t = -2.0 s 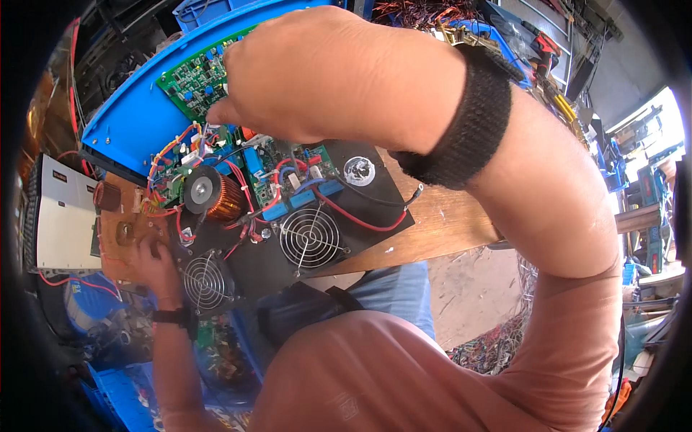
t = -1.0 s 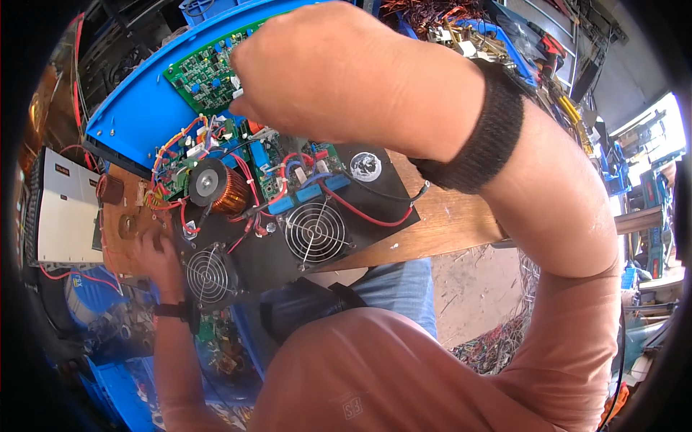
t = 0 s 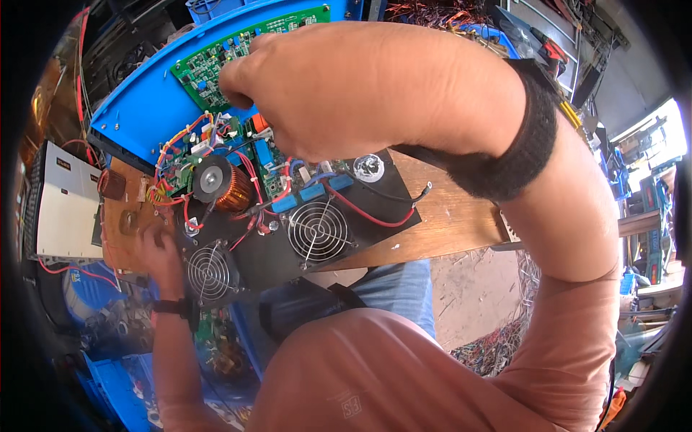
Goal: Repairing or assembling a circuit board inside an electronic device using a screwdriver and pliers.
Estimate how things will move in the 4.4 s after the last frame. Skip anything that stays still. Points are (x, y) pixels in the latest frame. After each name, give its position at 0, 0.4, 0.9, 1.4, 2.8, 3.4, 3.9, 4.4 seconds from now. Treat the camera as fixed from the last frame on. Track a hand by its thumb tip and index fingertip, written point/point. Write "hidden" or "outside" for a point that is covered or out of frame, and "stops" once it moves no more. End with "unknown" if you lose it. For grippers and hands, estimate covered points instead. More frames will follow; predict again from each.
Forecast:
dark cordless drill driver: (242, 102) (305, 128) hidden hidden hidden hidden hidden hidden
right hand: (289, 106)/(279, 103) (300, 102)/(299, 78) (294, 102)/(283, 79) (282, 116)/(278, 104) (301, 145)/(288, 128) (346, 144)/(333, 132) (343, 124)/(333, 110) (309, 109)/(292, 77)

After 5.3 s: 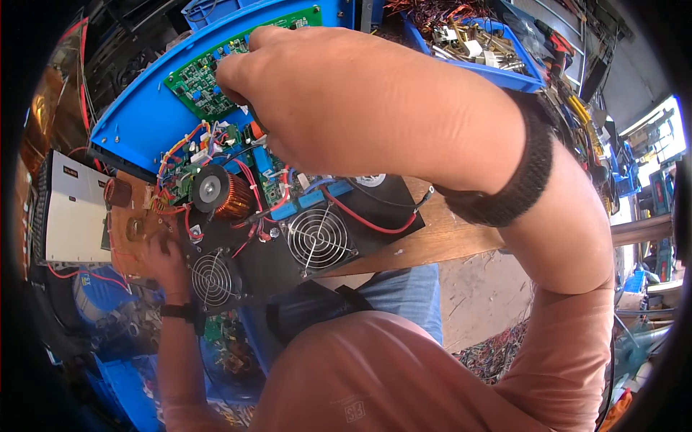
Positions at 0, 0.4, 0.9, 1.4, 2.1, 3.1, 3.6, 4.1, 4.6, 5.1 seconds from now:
dark cordless drill driver: (238, 98) (261, 97) (282, 109) (291, 123) hidden (228, 131) (277, 125) (286, 127) (285, 120) (317, 112)
right hand: (264, 119)/(249, 89) (271, 103)/(259, 85) (295, 108)/(277, 94) (305, 125)/(296, 100) (326, 186)/(323, 166) (311, 166)/(315, 140) (303, 126)/(312, 111) (271, 115)/(276, 88) (284, 125)/(264, 86) (324, 93)/(304, 64)

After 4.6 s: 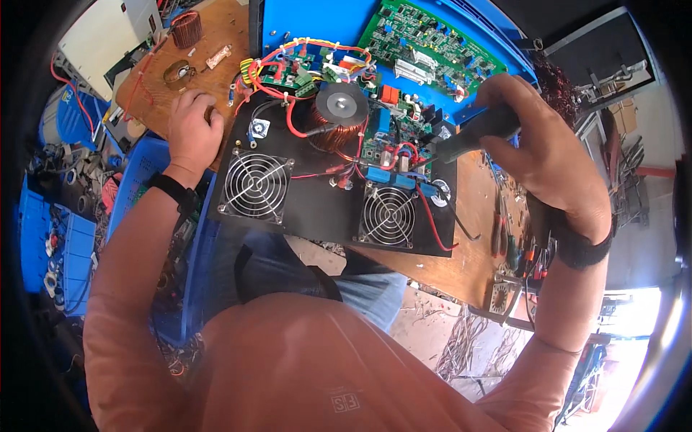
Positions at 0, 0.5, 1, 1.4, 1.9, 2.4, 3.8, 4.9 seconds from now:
dark cordless drill driver: (483, 129) (480, 136) (489, 125) (483, 122) (476, 129) (482, 123) (481, 124) (453, 146)

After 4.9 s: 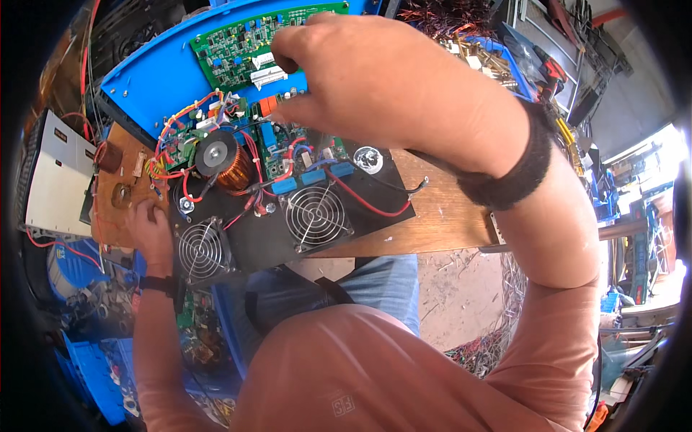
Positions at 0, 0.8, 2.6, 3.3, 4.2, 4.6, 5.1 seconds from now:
dark cordless drill driver: (296, 130) (321, 57) (307, 111) (309, 106) (270, 108) (274, 92) (289, 108)
left hand: (154, 210)/(150, 202) (154, 209)/(151, 202) (158, 209)/(153, 201) (166, 201)/(158, 193) (299, 137)/(294, 117) (312, 129)/(296, 123) (313, 122)/(301, 105)
right hand: (321, 87)/(306, 69) (320, 72)/(311, 47) (284, 90)/(314, 67) (292, 82)/(319, 61) (287, 89)/(296, 88) (276, 91)/(286, 86) (304, 99)/(305, 79)

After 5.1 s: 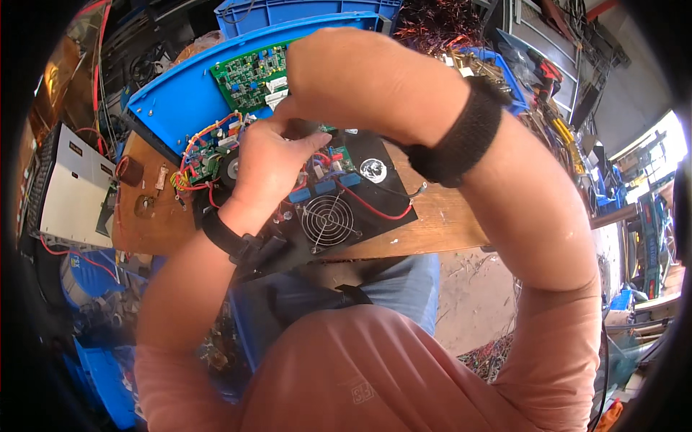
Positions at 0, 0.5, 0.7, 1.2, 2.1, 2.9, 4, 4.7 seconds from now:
dark cordless drill driver: (301, 129) (290, 108) (290, 126) (294, 122) (282, 111) (279, 110) (281, 123) (288, 133)
left hand: (322, 140)/(311, 125) (317, 134)/(306, 117) (327, 129)/(309, 103) (330, 123)/(315, 96) (309, 131)/(299, 97) (322, 132)/(309, 112) (320, 128)/(308, 107) (335, 138)/(325, 115)
right hand: (314, 122)/(314, 104) (311, 113)/(294, 99) (305, 106)/(300, 99) (306, 113)/(300, 102) (300, 112)/(306, 101) (307, 114)/(303, 104) (301, 108)/(299, 96) (303, 112)/(300, 102)

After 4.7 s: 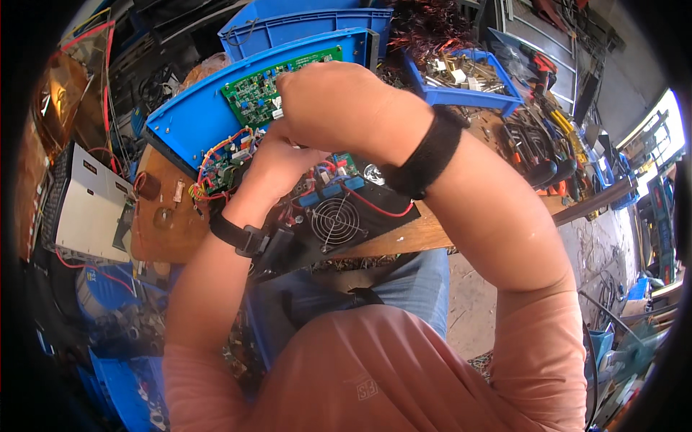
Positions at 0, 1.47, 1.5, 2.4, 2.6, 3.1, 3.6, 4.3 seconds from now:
dark cordless drill driver: (294, 141) (303, 122) (303, 123) (326, 125) (327, 125) (321, 131) (295, 128) hidden
left hand: (336, 144)/(326, 124) (332, 155)/(323, 142) (332, 157)/(323, 143) (333, 171)/(331, 153) (334, 172)/(331, 155) (333, 170)/(332, 154) (328, 156)/(322, 141) (322, 149)/(310, 134)
right hand: (305, 122)/(302, 114) (309, 134)/(308, 115) (309, 134)/(309, 115) (320, 142)/(317, 115) (323, 144)/(317, 116) (314, 146)/(314, 120) (305, 135)/(315, 131) (318, 145)/(317, 129)

